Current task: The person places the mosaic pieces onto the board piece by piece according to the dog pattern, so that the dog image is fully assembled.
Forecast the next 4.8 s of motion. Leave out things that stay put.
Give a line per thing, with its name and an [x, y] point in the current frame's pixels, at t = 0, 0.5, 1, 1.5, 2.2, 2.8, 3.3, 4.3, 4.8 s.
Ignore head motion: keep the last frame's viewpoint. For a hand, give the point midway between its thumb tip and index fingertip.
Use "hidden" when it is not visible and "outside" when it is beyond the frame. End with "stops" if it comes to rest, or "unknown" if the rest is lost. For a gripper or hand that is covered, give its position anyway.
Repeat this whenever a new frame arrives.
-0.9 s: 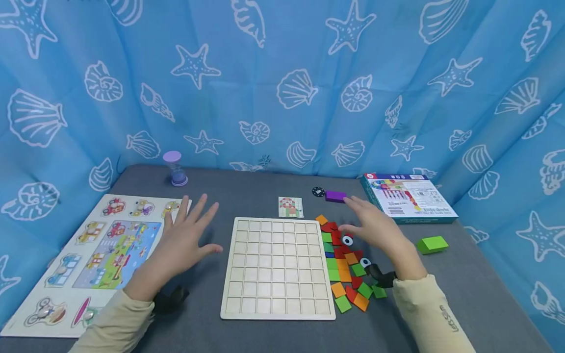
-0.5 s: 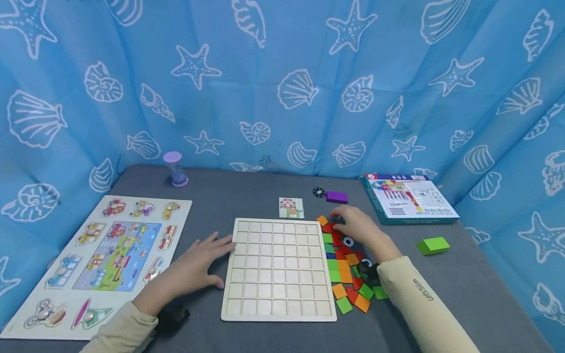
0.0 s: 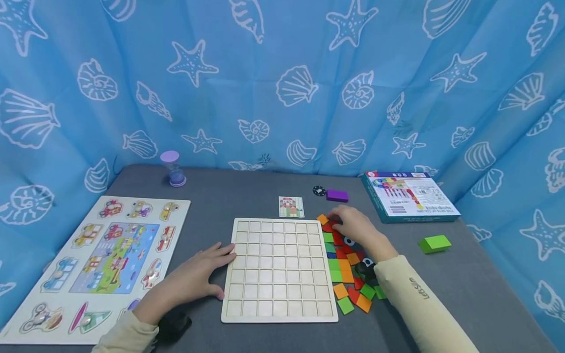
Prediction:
red quarter-circle tile: [340, 225] [340, 224] [330, 214] [262, 221] [255, 226] stops
orange square tile: [322, 220] [322, 220] [322, 220] [322, 220] [322, 220] [322, 220] [322, 220] [313, 213] [268, 225]
right hand: [335, 222] [345, 224] [335, 218] [269, 224] [260, 228] [336, 223] [335, 228] [318, 215] [276, 227]

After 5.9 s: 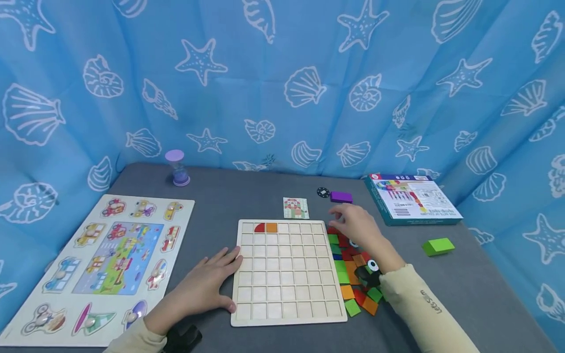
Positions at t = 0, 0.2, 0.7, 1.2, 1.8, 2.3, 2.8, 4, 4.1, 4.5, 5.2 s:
red quarter-circle tile: hidden hidden [341, 230] [335, 226] [334, 221] [333, 217] [287, 224] [283, 229] stops
red quarter-circle tile: hidden hidden hidden hidden hidden hidden hidden [344, 241] [344, 241] [344, 237] [277, 226]
right hand: [333, 220] [345, 223] [341, 230] [334, 231] [339, 226] [334, 222] [292, 228] [346, 230] [349, 234] [349, 235] [283, 229]

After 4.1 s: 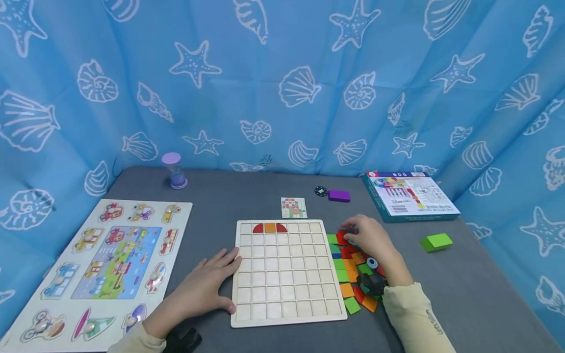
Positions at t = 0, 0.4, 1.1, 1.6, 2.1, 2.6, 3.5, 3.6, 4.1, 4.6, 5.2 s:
red quarter-circle tile: [342, 238] [342, 235] [275, 226] [245, 239] stops
green square tile: [332, 238] [332, 238] [332, 238] [332, 238] [332, 239] [332, 239] [282, 240] [265, 244] [245, 251] stops
right hand: [347, 232] [348, 234] [281, 229] [252, 241] [281, 235] [337, 240] [287, 243] [272, 245] [251, 252] [250, 253] [337, 239]

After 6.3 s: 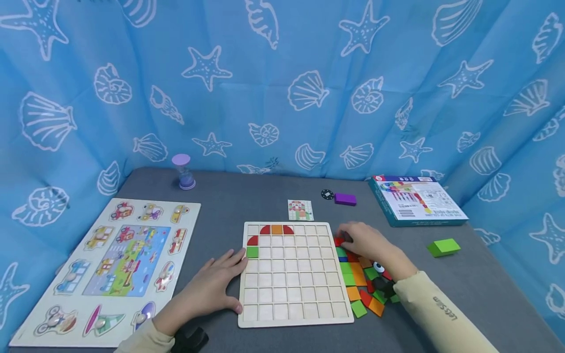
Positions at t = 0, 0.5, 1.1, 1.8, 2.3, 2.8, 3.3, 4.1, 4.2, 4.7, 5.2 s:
red quarter-circle tile: [339, 241] [337, 240] [295, 244] [251, 264] stops
round white eye tile: [361, 244] [361, 244] [361, 244] [361, 244] [361, 244] [361, 243] [361, 243] [329, 228] [312, 229] [267, 238] [265, 240]
right hand: [343, 243] [339, 244] [297, 249] [255, 264] [269, 258] [353, 241] [364, 245] [330, 233] [314, 233] [271, 239] [270, 241]

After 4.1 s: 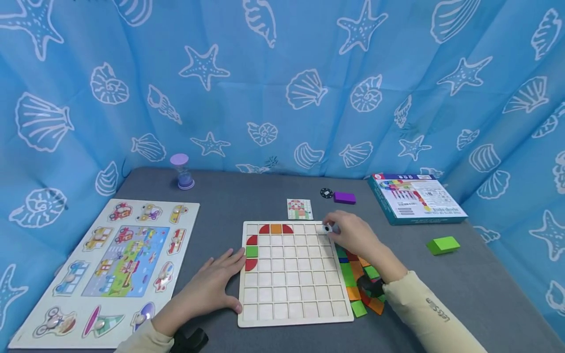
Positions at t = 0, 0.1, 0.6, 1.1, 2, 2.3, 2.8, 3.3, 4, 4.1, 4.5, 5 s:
round white eye tile: [328, 227] [312, 228] [266, 238] stops
small red triangle tile: [360, 236] [360, 236] [360, 236] [360, 236] [360, 236] [360, 236] [360, 236] [360, 235] [359, 233] [359, 232] [354, 231] [281, 235]
right hand: [329, 232] [313, 232] [270, 238] [270, 240] [363, 249] [309, 243] [276, 241] [358, 232] [367, 234] [366, 233] [357, 233] [287, 238]

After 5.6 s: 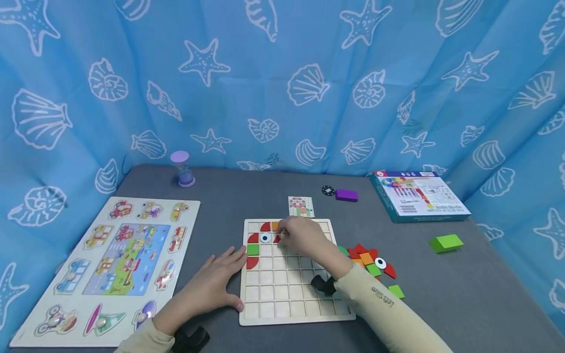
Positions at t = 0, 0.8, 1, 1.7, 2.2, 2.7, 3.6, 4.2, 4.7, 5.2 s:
round white eye tile: [380, 263] [381, 262] [380, 262] [319, 231] [290, 236] [290, 237] [290, 237] [290, 237] [290, 237] hidden
red quarter-circle tile: [360, 249] [360, 249] [360, 249] hidden hidden hidden hidden [357, 245] [339, 231] [272, 246]
right hand: [286, 239] [387, 267] [384, 264] [323, 235] [294, 239] [322, 230] [360, 245] [360, 245] [341, 236] [276, 250]

